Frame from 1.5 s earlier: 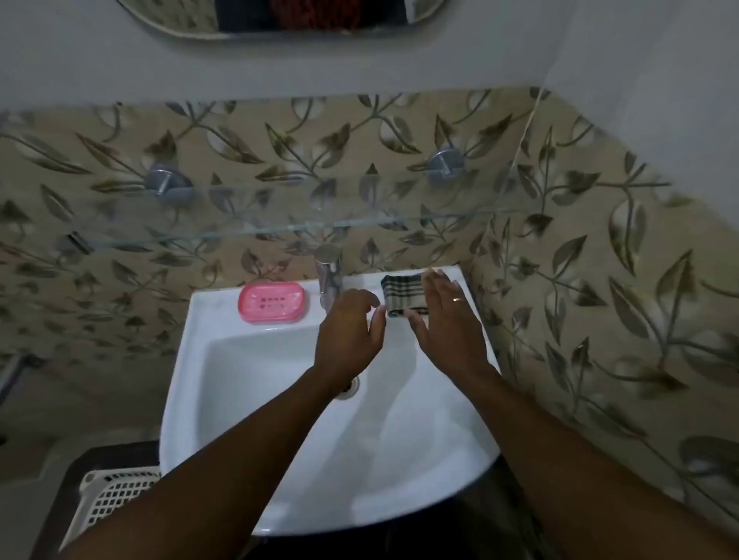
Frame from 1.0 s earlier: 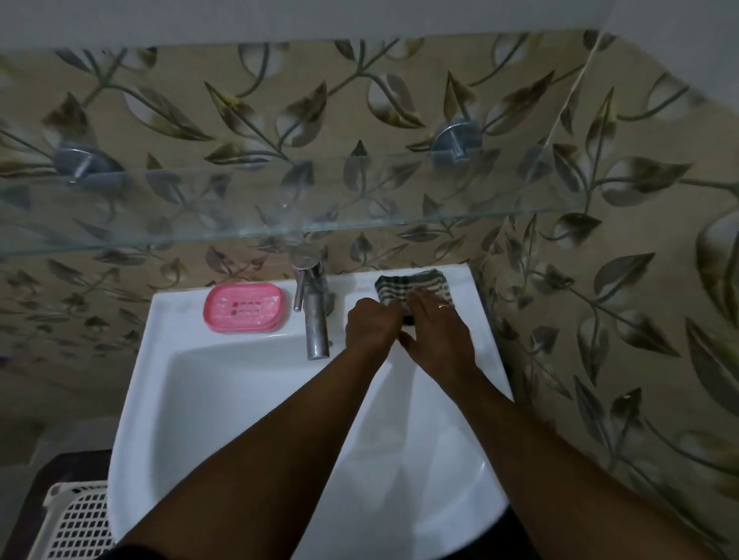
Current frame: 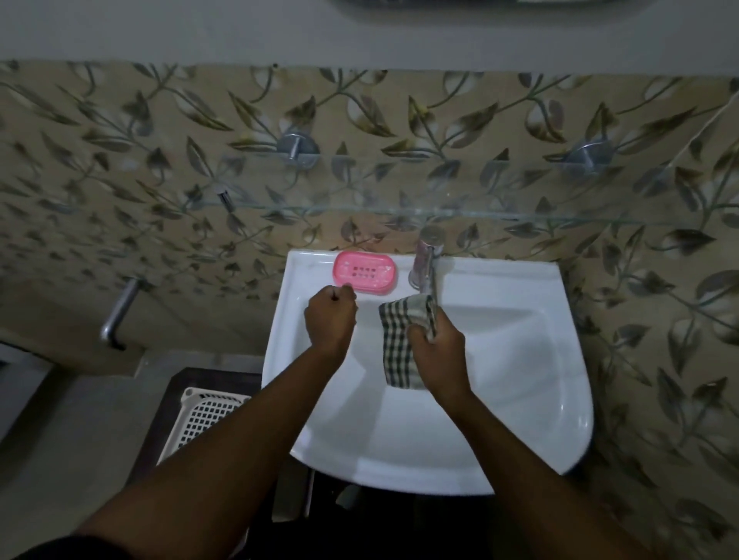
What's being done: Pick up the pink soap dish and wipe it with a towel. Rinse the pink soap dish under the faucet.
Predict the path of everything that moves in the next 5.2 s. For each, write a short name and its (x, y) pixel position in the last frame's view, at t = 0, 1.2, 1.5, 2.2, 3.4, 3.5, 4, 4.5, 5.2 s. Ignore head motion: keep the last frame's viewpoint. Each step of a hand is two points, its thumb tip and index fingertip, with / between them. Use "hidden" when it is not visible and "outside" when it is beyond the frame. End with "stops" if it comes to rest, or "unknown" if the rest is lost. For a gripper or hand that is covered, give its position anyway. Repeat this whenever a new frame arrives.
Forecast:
pink plastic soap dish: (365, 272) (356, 265) (335, 295) (342, 303) (383, 341) (379, 343) (375, 354) (370, 349) (383, 365)
green and white checkered towel: (404, 339) (370, 333) (352, 407) (399, 448) (396, 307) (383, 310) (372, 333) (364, 361) (376, 344)
left hand: (344, 286)/(354, 299) (312, 266)/(326, 255) (297, 273)/(299, 271) (304, 280)/(350, 263) (331, 299)/(396, 297) (332, 299)/(399, 296) (333, 302)/(400, 305) (328, 308)/(396, 317) (346, 311)/(402, 324)
right hand: (415, 327)/(415, 306) (369, 299)/(374, 273) (347, 366)/(363, 308) (369, 413)/(387, 349) (382, 298)/(391, 285) (371, 307)/(378, 293) (355, 327)/(359, 312) (354, 354)/(364, 356) (368, 337)/(377, 345)

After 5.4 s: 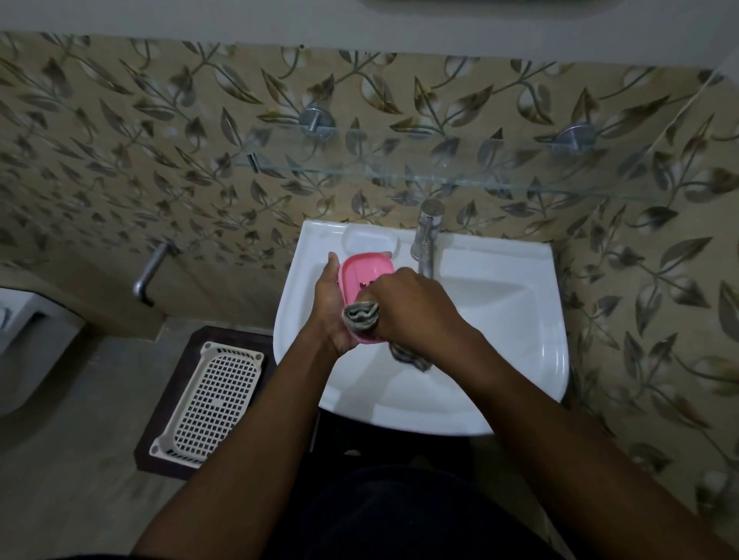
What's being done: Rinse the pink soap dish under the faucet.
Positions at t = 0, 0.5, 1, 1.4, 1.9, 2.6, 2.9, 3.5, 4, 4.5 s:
pink plastic soap dish: (367, 293) (368, 296) (370, 299) (370, 297) (371, 282) (388, 283) (389, 290) (384, 290) (387, 296) (392, 298)
green and white checkered towel: (364, 318) (367, 329) (377, 327) (373, 321) (408, 302) (399, 296) (394, 308) (388, 323) (395, 323) (402, 323)
left hand: (335, 254)/(387, 268) (334, 257)/(386, 268) (335, 260)/(386, 272) (337, 258)/(389, 275) (331, 244)/(390, 252) (357, 244)/(405, 263) (360, 246)/(405, 270) (354, 245)/(398, 271) (362, 244)/(395, 274) (373, 248)/(405, 281)
right hand: (357, 318)/(363, 313) (364, 328)/(363, 319) (380, 321)/(374, 313) (374, 320)/(377, 312) (392, 286)/(407, 286) (410, 297)/(412, 292) (408, 300)/(407, 294) (398, 311)/(396, 300) (406, 320)/(406, 320) (408, 322)/(414, 313)

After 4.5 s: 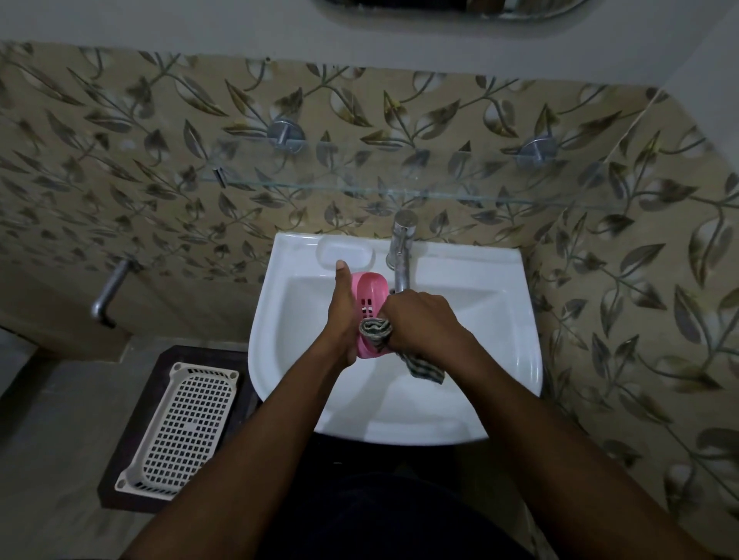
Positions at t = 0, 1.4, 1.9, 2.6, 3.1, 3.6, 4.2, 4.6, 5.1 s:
pink plastic soap dish: (369, 312) (369, 316) (374, 319) (371, 318) (374, 328) (382, 332) (377, 330) (367, 325) (378, 332)
green and white checkered towel: (381, 337) (376, 337) (388, 336) (391, 316) (391, 313) (389, 294) (397, 289) (379, 339) (383, 315)
left hand: (348, 263)/(382, 294) (341, 268)/(382, 294) (344, 267)/(383, 301) (338, 267)/(379, 292) (338, 282)/(388, 302) (352, 286)/(396, 303) (359, 286)/(402, 298) (346, 280)/(378, 303) (353, 286)/(392, 302)
right hand: (387, 336)/(392, 326) (390, 336)/(389, 325) (391, 334)/(403, 343) (392, 310)/(398, 310) (391, 305)/(399, 309) (387, 291)/(398, 299) (383, 290)/(398, 300) (379, 342)/(393, 341) (380, 317)/(384, 303)

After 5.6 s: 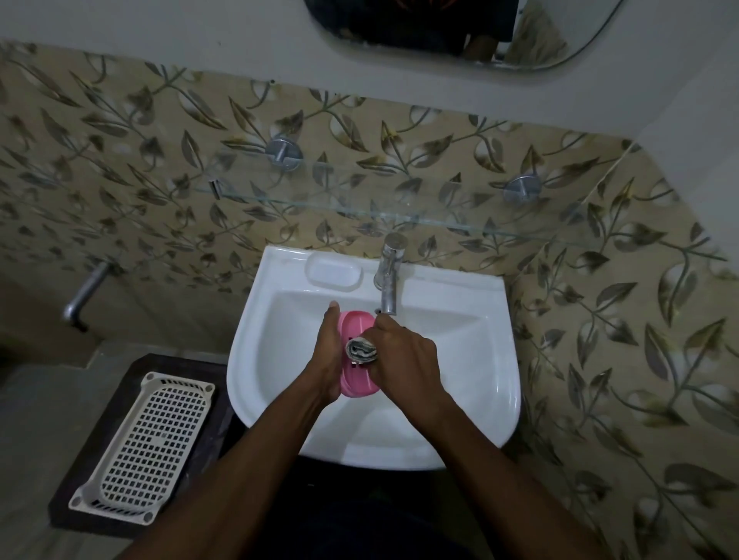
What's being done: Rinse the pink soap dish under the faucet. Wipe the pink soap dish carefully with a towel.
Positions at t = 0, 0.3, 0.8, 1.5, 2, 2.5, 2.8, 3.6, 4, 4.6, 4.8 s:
pink plastic soap dish: (359, 353) (362, 352) (354, 348) (358, 345) (370, 331) (362, 329) (370, 332) (350, 325) (357, 328) (358, 312) (350, 294)
green and white checkered towel: (361, 351) (367, 332) (374, 375) (372, 381) (392, 382) (400, 382) (409, 304) (367, 315) (371, 299) (380, 317) (360, 345)
left hand: (339, 304)/(375, 330) (342, 302)/(379, 323) (334, 294)/(365, 321) (339, 292)/(374, 324) (343, 275)/(381, 303) (361, 280)/(382, 315) (372, 281)/(400, 305) (361, 282)/(380, 304) (365, 283)/(389, 302) (357, 264)/(392, 295) (348, 270)/(377, 305)
right hand: (364, 353)/(365, 343) (367, 337)/(370, 330) (388, 378)/(371, 368) (360, 386)/(367, 373) (367, 355)/(377, 359) (370, 342)/(372, 336) (387, 272)/(395, 254) (364, 317)/(352, 300) (369, 293)/(360, 285) (371, 323)/(369, 286) (365, 341)/(353, 311)

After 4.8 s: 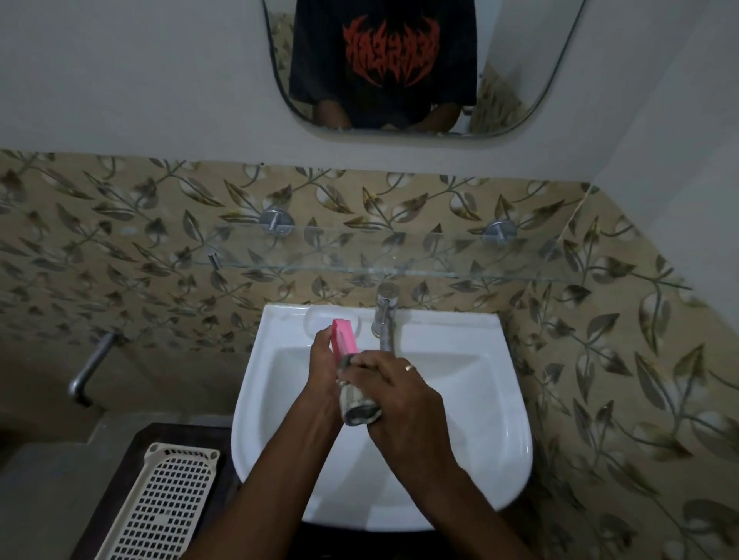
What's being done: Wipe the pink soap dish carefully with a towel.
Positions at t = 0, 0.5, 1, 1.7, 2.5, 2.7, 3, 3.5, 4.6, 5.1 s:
pink plastic soap dish: (345, 350) (356, 360) (368, 376) (363, 347) (374, 355) (370, 357) (383, 373) (369, 368) (374, 341) (374, 361)
green and white checkered towel: (358, 401) (370, 379) (387, 323) (402, 431) (430, 384) (454, 358) (434, 338) (416, 367) (391, 362) (406, 343)
left hand: (342, 326)/(372, 359) (352, 322)/(386, 347) (361, 327)/(395, 343) (342, 324)/(372, 325) (409, 385)/(378, 317) (386, 396)/(365, 329) (386, 409)/(381, 338) (378, 396)/(382, 342) (377, 376)/(390, 350) (379, 346)/(387, 359)
right hand: (363, 397)/(348, 368) (363, 388)/(355, 354) (366, 310)/(371, 307) (368, 407)/(382, 386) (387, 348)/(391, 340) (419, 323)/(419, 315) (398, 303)/(405, 305) (392, 348)/(388, 332) (376, 355)/(371, 335) (392, 339)/(395, 316)

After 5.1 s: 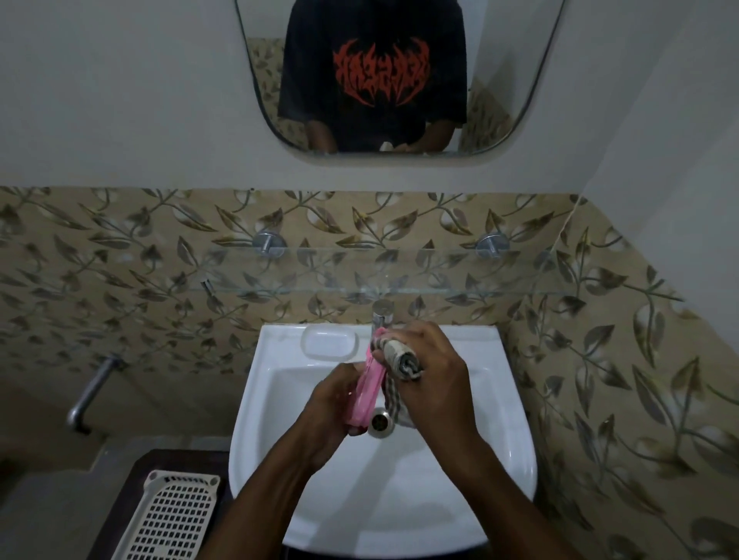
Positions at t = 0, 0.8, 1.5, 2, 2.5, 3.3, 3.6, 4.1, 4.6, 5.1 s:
pink plastic soap dish: (367, 383) (365, 373) (360, 350) (369, 383) (371, 381) (380, 379) (375, 361) (381, 382) (373, 403) (379, 412)
green and white checkered towel: (398, 365) (385, 415) (386, 416) (439, 403) (423, 372) (420, 376) (400, 400) (441, 412) (437, 419) (393, 394)
left hand: (371, 369)/(381, 380) (329, 359)/(383, 385) (327, 347)/(378, 368) (375, 418)/(357, 336) (394, 414)/(381, 364) (393, 414)/(388, 361) (398, 394)/(379, 349) (341, 348)/(370, 365) (347, 364)/(396, 370) (357, 366)/(402, 378)
right hand: (384, 360)/(386, 338) (371, 408)/(365, 385) (370, 410)/(360, 392) (410, 357)/(396, 369) (393, 340)/(402, 339) (403, 338)/(410, 339) (374, 396)/(375, 373) (429, 371)/(418, 375) (405, 383)/(408, 380) (376, 397)/(376, 375)

